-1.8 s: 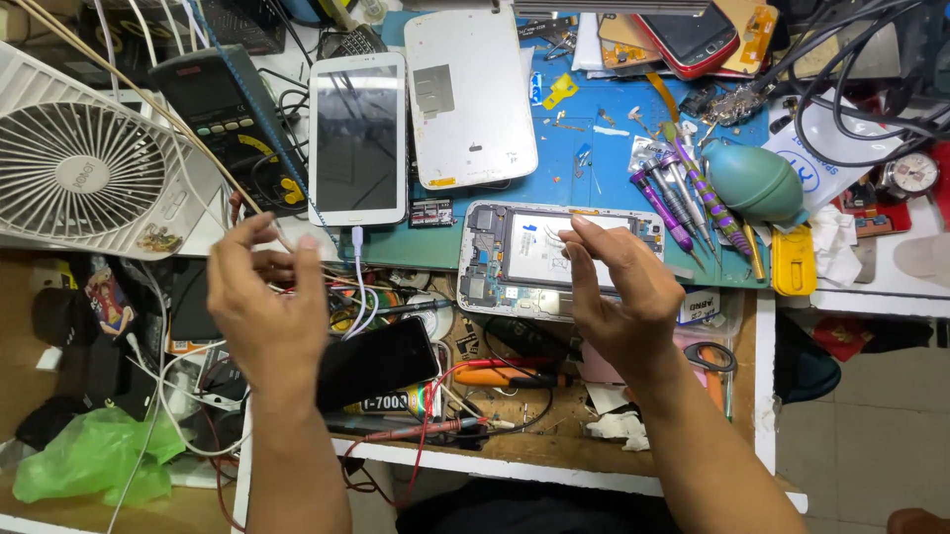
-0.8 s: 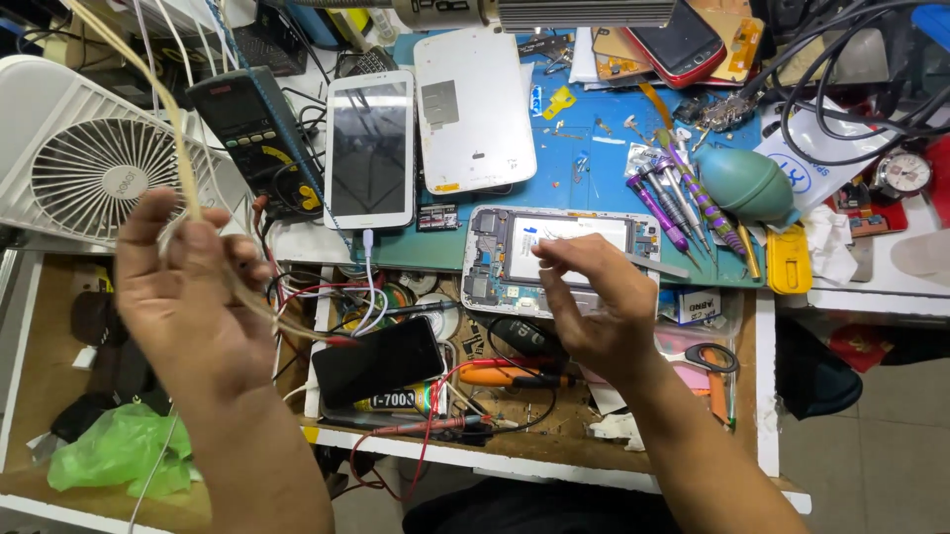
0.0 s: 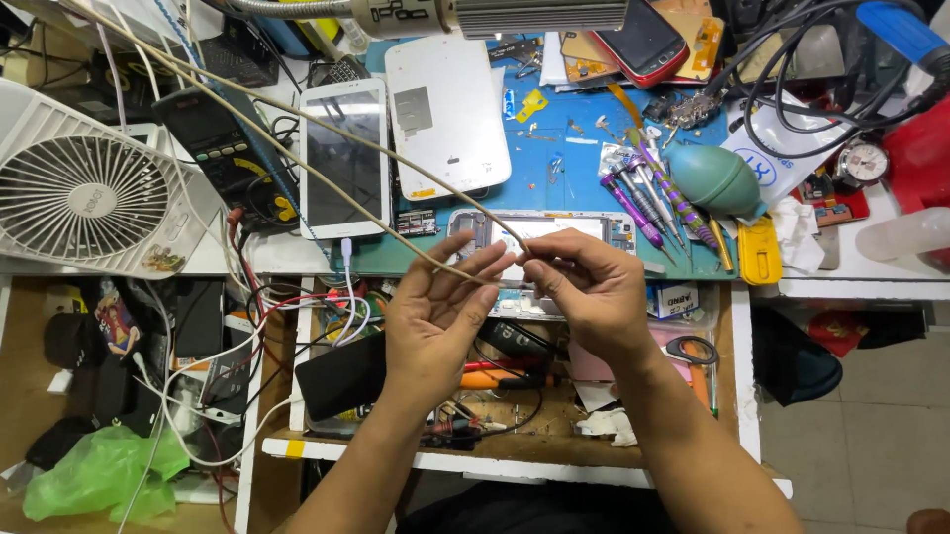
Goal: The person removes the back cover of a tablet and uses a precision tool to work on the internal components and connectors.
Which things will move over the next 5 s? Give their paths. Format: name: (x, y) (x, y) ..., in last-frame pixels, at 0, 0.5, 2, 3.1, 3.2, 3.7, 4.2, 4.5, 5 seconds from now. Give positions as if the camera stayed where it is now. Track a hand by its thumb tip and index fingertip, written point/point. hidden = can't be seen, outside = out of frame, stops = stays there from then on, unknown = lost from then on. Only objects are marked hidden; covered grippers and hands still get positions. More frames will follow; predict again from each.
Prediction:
beige test lead with black clip: (334, 129) (309, 149) (339, 140) (347, 140) (347, 140) (350, 139) (350, 142) (330, 148) (324, 156)
beige test lead with red clip: (289, 156) (263, 153) (240, 144) (243, 149) (244, 150) (246, 149) (256, 145) (261, 142) (253, 148)
left hand: (497, 295)/(469, 236) (468, 281)/(470, 251) (438, 293)/(437, 281) (445, 292)/(452, 282) (446, 293)/(452, 283) (454, 289)/(455, 276) (462, 301)/(462, 278) (456, 301)/(460, 286) (458, 275)/(459, 276)
right hand: (527, 267)/(523, 244) (498, 288)/(489, 273) (528, 252)/(514, 242) (534, 248)/(520, 236) (534, 247)/(520, 236) (534, 248)/(520, 236) (524, 250)/(511, 240) (502, 271)/(493, 254) (500, 276)/(494, 266)

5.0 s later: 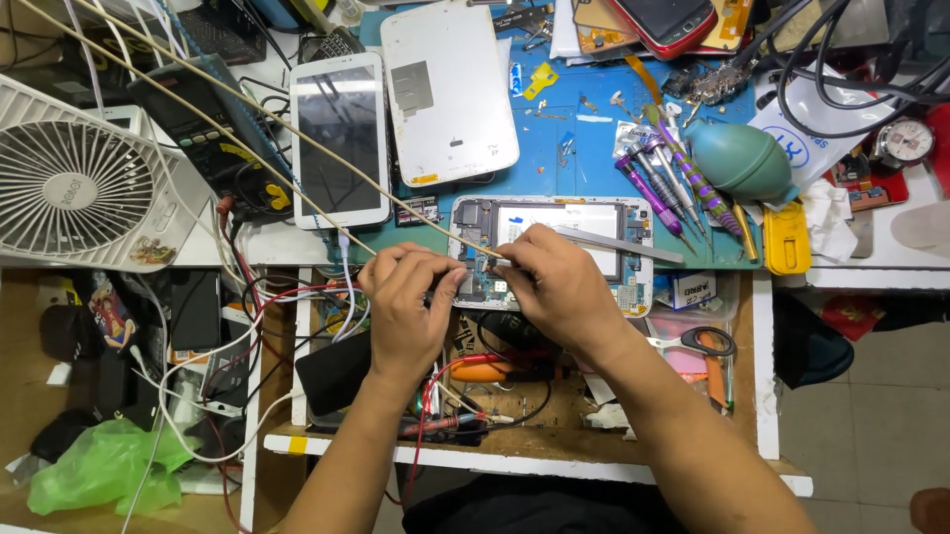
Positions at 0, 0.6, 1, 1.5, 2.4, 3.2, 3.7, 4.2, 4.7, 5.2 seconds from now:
beige test lead with black clip: (312, 142) (316, 144) (318, 145) (319, 146) (310, 154) (307, 152) (310, 154) (316, 154) (321, 155) (332, 159)
beige test lead with red clip: (230, 136) (235, 141) (238, 143) (239, 144) (231, 144) (227, 145) (231, 150) (238, 144) (238, 145) (249, 153)
left hand: (460, 268)/(461, 269) (465, 266)/(463, 268) (464, 265)/(462, 267) (466, 265)/(464, 268) (468, 265)/(462, 267) (469, 267)/(466, 272) (473, 269)/(468, 268) (480, 273)/(471, 271) stops
right hand: (505, 267)/(498, 257) (507, 265)/(499, 258) (507, 264)/(499, 257) (510, 263)/(499, 256) (498, 264)/(492, 262) (497, 261)/(490, 261) (499, 259)/(491, 261) (501, 257)/(491, 260) (502, 255)/(493, 254) (514, 240)/(506, 246)

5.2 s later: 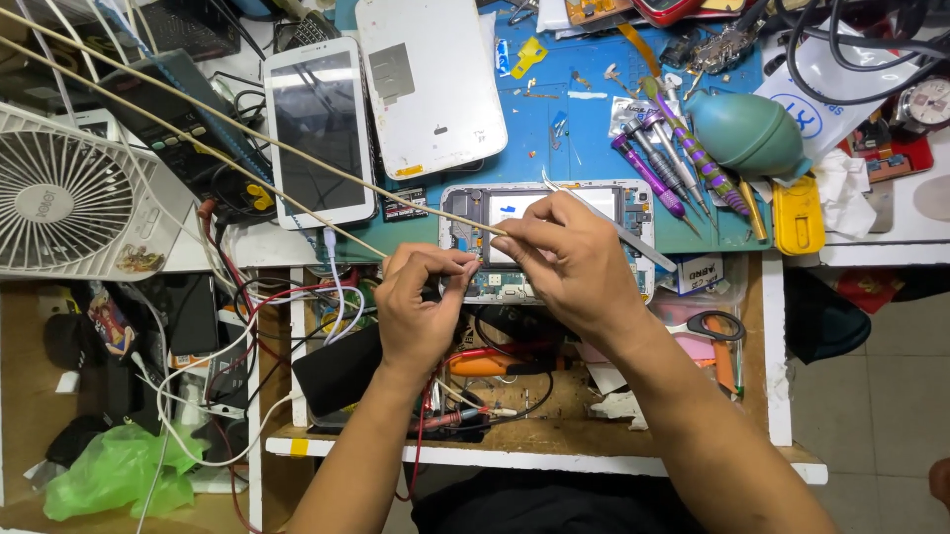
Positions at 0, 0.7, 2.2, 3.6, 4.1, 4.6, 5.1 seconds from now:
beige test lead with black clip: (304, 156) (316, 133) (324, 142) (356, 100) (345, 115) (346, 104) (351, 105)
beige test lead with red clip: (215, 154) (220, 154) (231, 161) (250, 167) stops
left hand: (472, 260)/(461, 275) (472, 258)/(466, 260) (475, 260)/(469, 259) (471, 264)/(461, 251) (472, 262)/(460, 258) (471, 261)/(461, 256) (470, 259)/(453, 259)
right hand: (504, 232)/(495, 238) (491, 248)/(494, 248) (496, 244)/(495, 243) (510, 236)/(512, 243) (504, 236)/(495, 244) (500, 237)/(489, 240) (495, 228)/(475, 227)

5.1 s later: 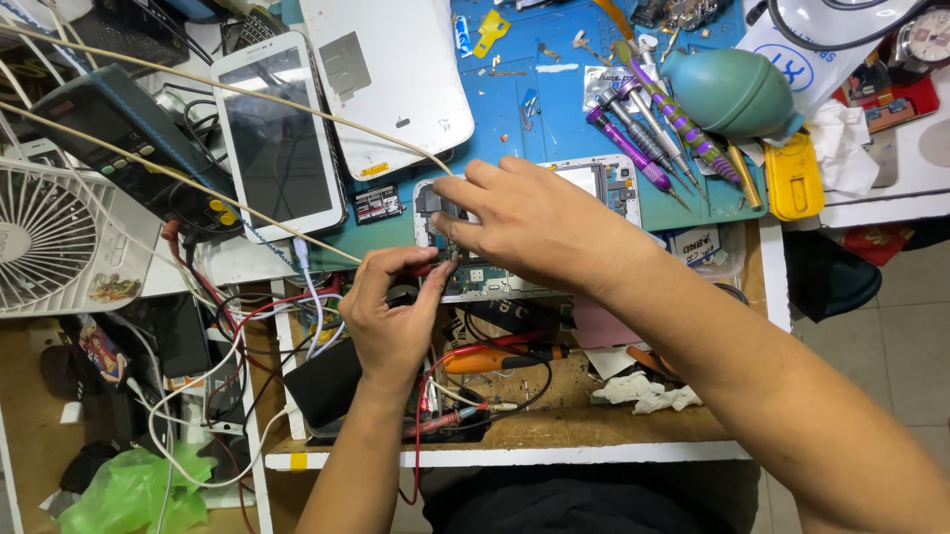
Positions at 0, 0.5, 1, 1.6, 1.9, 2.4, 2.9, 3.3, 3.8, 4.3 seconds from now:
beige test lead with black clip: (297, 105) (282, 105) (275, 102) (274, 98) (273, 98) (274, 98) (272, 98) (272, 97) (272, 96) (246, 89)
beige test lead with red clip: (193, 182) (174, 180) (162, 178) (163, 179) (162, 179) (163, 179) (160, 179) (160, 179) (159, 178) (136, 168)
right hand: (470, 221)/(448, 222) (491, 242)/(469, 245) (486, 241)/(464, 252) (492, 241)/(465, 253) (491, 242)/(462, 253) (492, 242)/(461, 252) (489, 241)/(461, 253) (491, 241)/(462, 253) (492, 242)/(461, 252) (476, 251)/(443, 257)

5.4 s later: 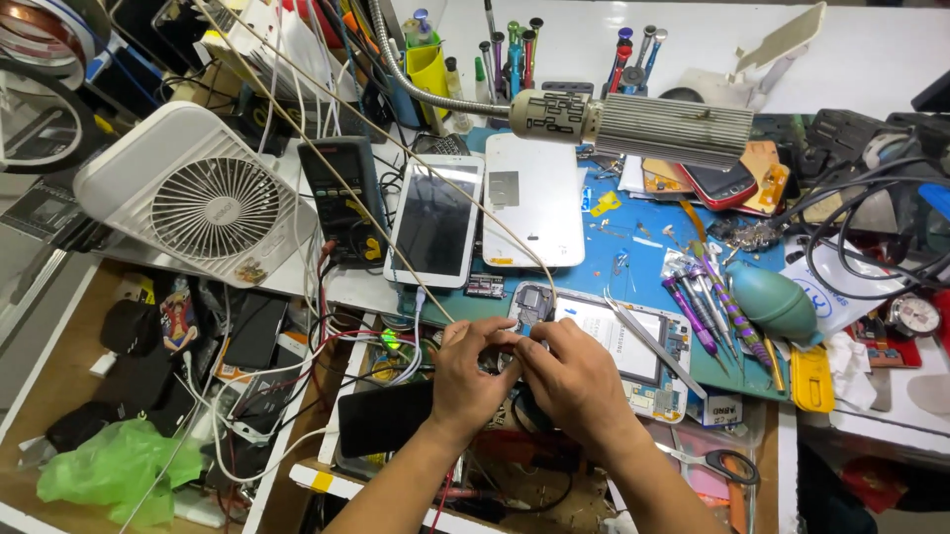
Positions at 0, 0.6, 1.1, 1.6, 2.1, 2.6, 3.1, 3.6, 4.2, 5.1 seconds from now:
beige test lead with black clip: (423, 163) (427, 166) (420, 164) (412, 157) (437, 174) (443, 178) (446, 181) (429, 171) stops
beige test lead with red clip: (334, 175) (341, 172) (338, 178) (333, 171) (355, 192) (363, 200) (368, 204) (353, 187) (347, 186) (346, 185)
left hand: (524, 352)/(512, 324) (514, 354)/(519, 343) (514, 350)/(514, 352) stops
right hand: (521, 349)/(520, 343) (525, 349)/(531, 345) (524, 350)/(527, 344) (538, 338)/(539, 335) (551, 334)/(537, 333) (556, 335)/(536, 338) (552, 337)/(532, 338) (555, 338)/(527, 333) (551, 340)/(530, 339) (549, 339)/(531, 342)

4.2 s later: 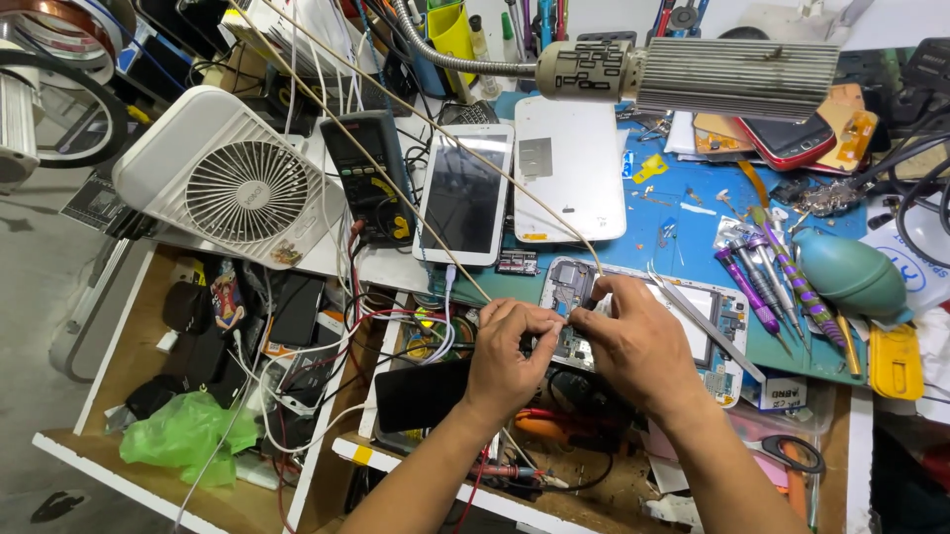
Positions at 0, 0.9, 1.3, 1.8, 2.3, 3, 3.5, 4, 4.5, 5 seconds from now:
beige test lead with black clip: (453, 138) (450, 138) (468, 150) (478, 156) (477, 156) (479, 156) (479, 159) stops
beige test lead with red clip: (371, 163) (370, 163) (389, 180) (395, 184) (396, 183) (397, 183) (398, 186) (402, 190) stops
left hand: (557, 327)/(549, 333) (559, 325)/(549, 332) (558, 326)/(552, 327) (563, 328)/(558, 319) (571, 337)/(559, 317) (572, 338)/(560, 317) (556, 331)/(556, 330) (561, 333)/(560, 335) (561, 330)/(562, 334) (564, 327)/(566, 326)
right hand: (589, 319)/(567, 318) (588, 318)/(568, 321) (588, 315)/(572, 316) (604, 308)/(591, 311) (607, 310)/(597, 312) (613, 309)/(597, 311) (594, 318)/(576, 318) (594, 321)/(582, 328) stops

